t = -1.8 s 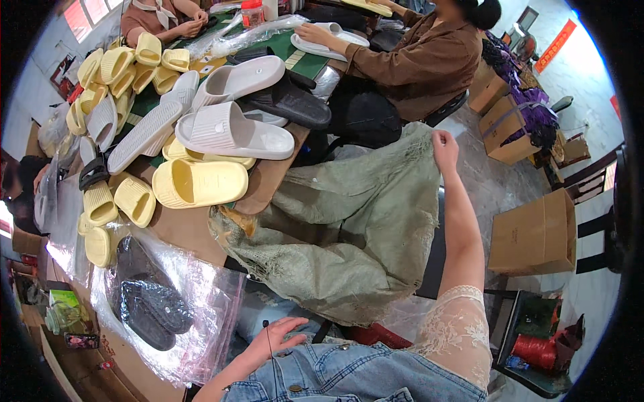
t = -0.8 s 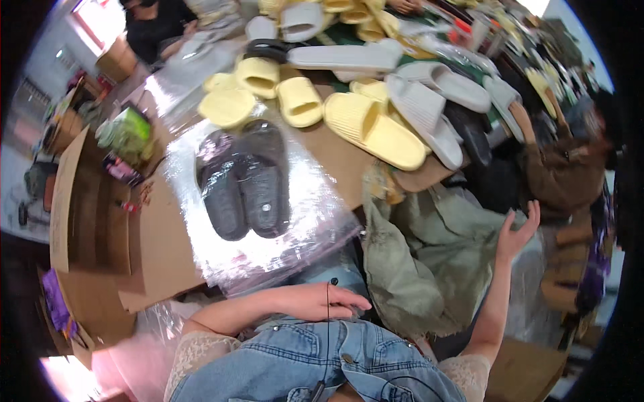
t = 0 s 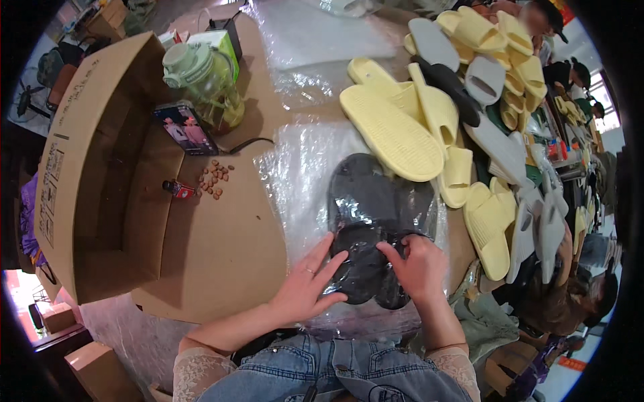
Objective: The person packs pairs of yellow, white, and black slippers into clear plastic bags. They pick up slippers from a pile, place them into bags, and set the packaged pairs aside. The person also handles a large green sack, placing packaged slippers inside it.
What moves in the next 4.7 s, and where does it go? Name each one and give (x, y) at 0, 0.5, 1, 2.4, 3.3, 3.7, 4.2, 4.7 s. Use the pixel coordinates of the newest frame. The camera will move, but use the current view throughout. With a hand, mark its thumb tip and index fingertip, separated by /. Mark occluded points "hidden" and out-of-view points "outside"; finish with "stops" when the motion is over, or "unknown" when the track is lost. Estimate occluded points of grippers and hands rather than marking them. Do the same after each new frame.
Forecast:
bagged pair of black slippers: (380, 229) (375, 220) (370, 213) (369, 190) (360, 196) stops
left hand: (344, 297)/(345, 254) (335, 270)/(329, 238) (220, 180)/(215, 171) outside/(423, 401) (323, 221)/(312, 195) stops
right hand: (383, 245)/(407, 246) (378, 222)/(394, 232) (375, 216)/(390, 221) (373, 208)/(388, 210) (365, 206)/(382, 208) stops

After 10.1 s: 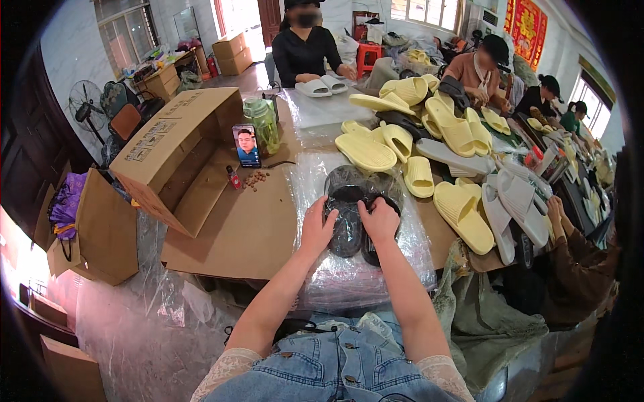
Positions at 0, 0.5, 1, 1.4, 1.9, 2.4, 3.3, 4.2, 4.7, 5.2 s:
left hand: (335, 212)/(325, 198) (335, 213)/(324, 198) (335, 213)/(324, 198) (335, 213)/(325, 198) (360, 268)/(392, 290) (396, 347)/(419, 384) (373, 309)/(365, 334) (286, 209)/(283, 204) (262, 164)/(259, 160) (253, 150)/(249, 145)

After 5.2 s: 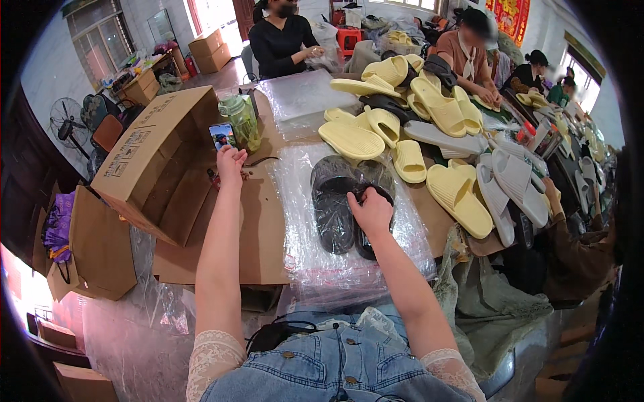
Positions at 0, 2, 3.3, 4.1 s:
bagged pair of black slippers: (351, 203) (353, 201) (406, 273) (471, 306)
left hand: (234, 148)/(229, 144) (349, 230)/(343, 200) (335, 222)/(335, 203) (338, 226)/(338, 207)
right hand: (351, 195)/(365, 200) (349, 193)/(363, 199) (419, 263)/(431, 267) (502, 254)/(505, 256)

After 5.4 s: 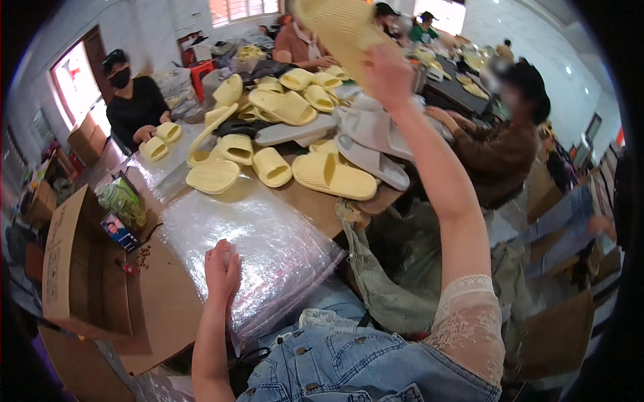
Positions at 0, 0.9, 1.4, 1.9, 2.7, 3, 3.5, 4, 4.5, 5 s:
large green woven sack: (408, 271) (408, 271) (425, 266) (410, 275) stops
pair of yellow slippers: (347, 35) (240, 225) (232, 224) (232, 224) (232, 224) (234, 222) (262, 229) (268, 239) (311, 233) (333, 261)
left hand: (234, 258)/(225, 242) (224, 255)/(220, 244) (237, 255)/(233, 240) (236, 255)/(230, 240) (236, 258)/(230, 243) (238, 257)/(230, 242) (240, 255)/(233, 245) (237, 257)/(230, 244) (262, 276)/(243, 249) (245, 261)/(244, 258)
right hand: (367, 61)/(370, 55) (296, 273)/(290, 261) (509, 222)/(522, 222) (467, 237)/(475, 235) (381, 211)/(378, 203) (243, 223)/(242, 204) (263, 214)/(272, 213) (262, 232)/(280, 230) (321, 221)/(317, 210) (335, 245)/(327, 234)

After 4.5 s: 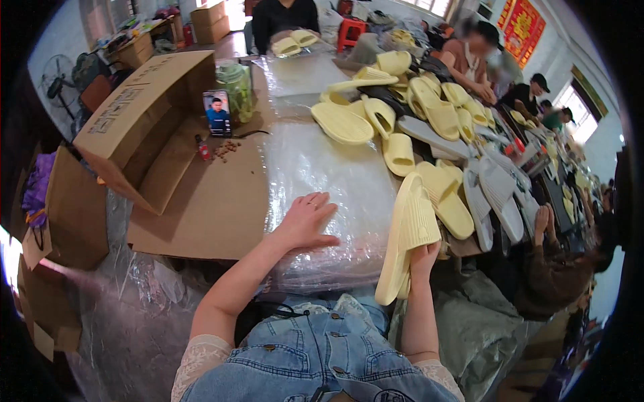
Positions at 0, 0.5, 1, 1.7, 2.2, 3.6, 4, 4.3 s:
pair of yellow slippers: (409, 236) (417, 274) (376, 266) (337, 195) (346, 197) (339, 195) (342, 197) (348, 209)
clear plastic bag: (332, 206) (337, 213) (340, 207) (350, 213) (345, 215) (338, 210) (340, 213) (345, 222)
left hand: (335, 242)/(334, 207) (332, 219)/(332, 216) (347, 218)/(349, 213) (353, 261)/(361, 256) (328, 223)/(334, 198) (319, 217)/(325, 196) (323, 218)/(327, 190) (313, 207)/(312, 179)
right hand: (418, 231)/(419, 220) (423, 261)/(418, 246) (383, 265)/(389, 262) (338, 190)/(347, 196) (336, 215)/(354, 191) (333, 191)/(350, 193) (339, 191)/(351, 190) (346, 204)/(356, 203)

